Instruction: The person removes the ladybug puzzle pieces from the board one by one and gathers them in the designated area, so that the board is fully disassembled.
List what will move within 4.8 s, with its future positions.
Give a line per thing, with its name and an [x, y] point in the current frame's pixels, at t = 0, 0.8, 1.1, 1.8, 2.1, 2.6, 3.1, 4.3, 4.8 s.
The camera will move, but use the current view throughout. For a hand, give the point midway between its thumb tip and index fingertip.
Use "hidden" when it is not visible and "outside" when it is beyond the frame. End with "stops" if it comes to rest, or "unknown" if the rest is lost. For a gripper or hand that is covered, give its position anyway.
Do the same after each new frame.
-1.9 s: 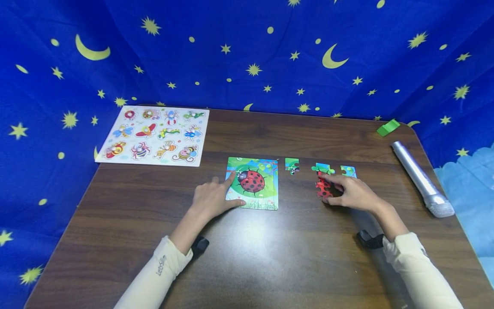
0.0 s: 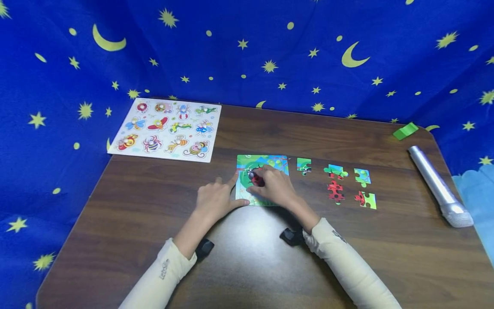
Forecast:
green puzzle piece with ladybug head: [245, 176] [247, 176] [247, 175] [273, 173] [288, 175] [303, 179] [305, 182] stops
left hand: [242, 187] [241, 186] [242, 187] [242, 187] [242, 186] [242, 187] [242, 187] [258, 197] [258, 196]
right hand: [248, 183] [244, 183] [244, 183] [269, 175] [284, 181] [300, 181] [301, 187] [275, 193] [275, 194]

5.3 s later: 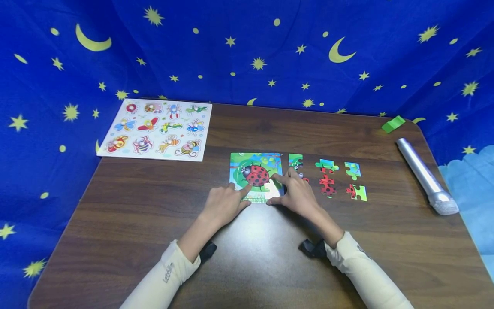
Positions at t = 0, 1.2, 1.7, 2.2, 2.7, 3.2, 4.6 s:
lime and white corner puzzle piece: [271, 191] [275, 191] [297, 200] [339, 207] [357, 212] stops
left hand: [251, 193] [251, 193] [251, 194] [252, 194] [251, 194] [251, 194] [241, 191]
right hand: [268, 189] [270, 191] [294, 199] [334, 207] [351, 212] [347, 211] [250, 192]

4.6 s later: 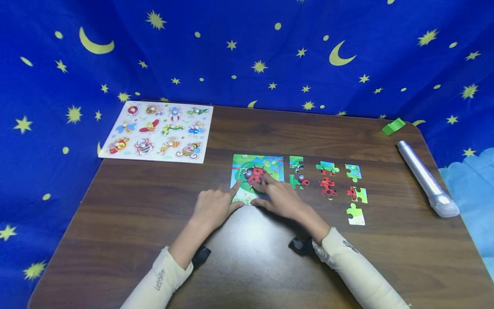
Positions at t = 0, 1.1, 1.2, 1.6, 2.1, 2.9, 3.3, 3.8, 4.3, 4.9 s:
green and white edge puzzle piece: [254, 195] [254, 196] [255, 196] [273, 198] [312, 205] [326, 207] stops
right hand: [250, 193] [250, 195] [250, 195] [267, 197] [305, 204] [319, 206] [303, 202] [256, 195] [242, 192] [243, 192]

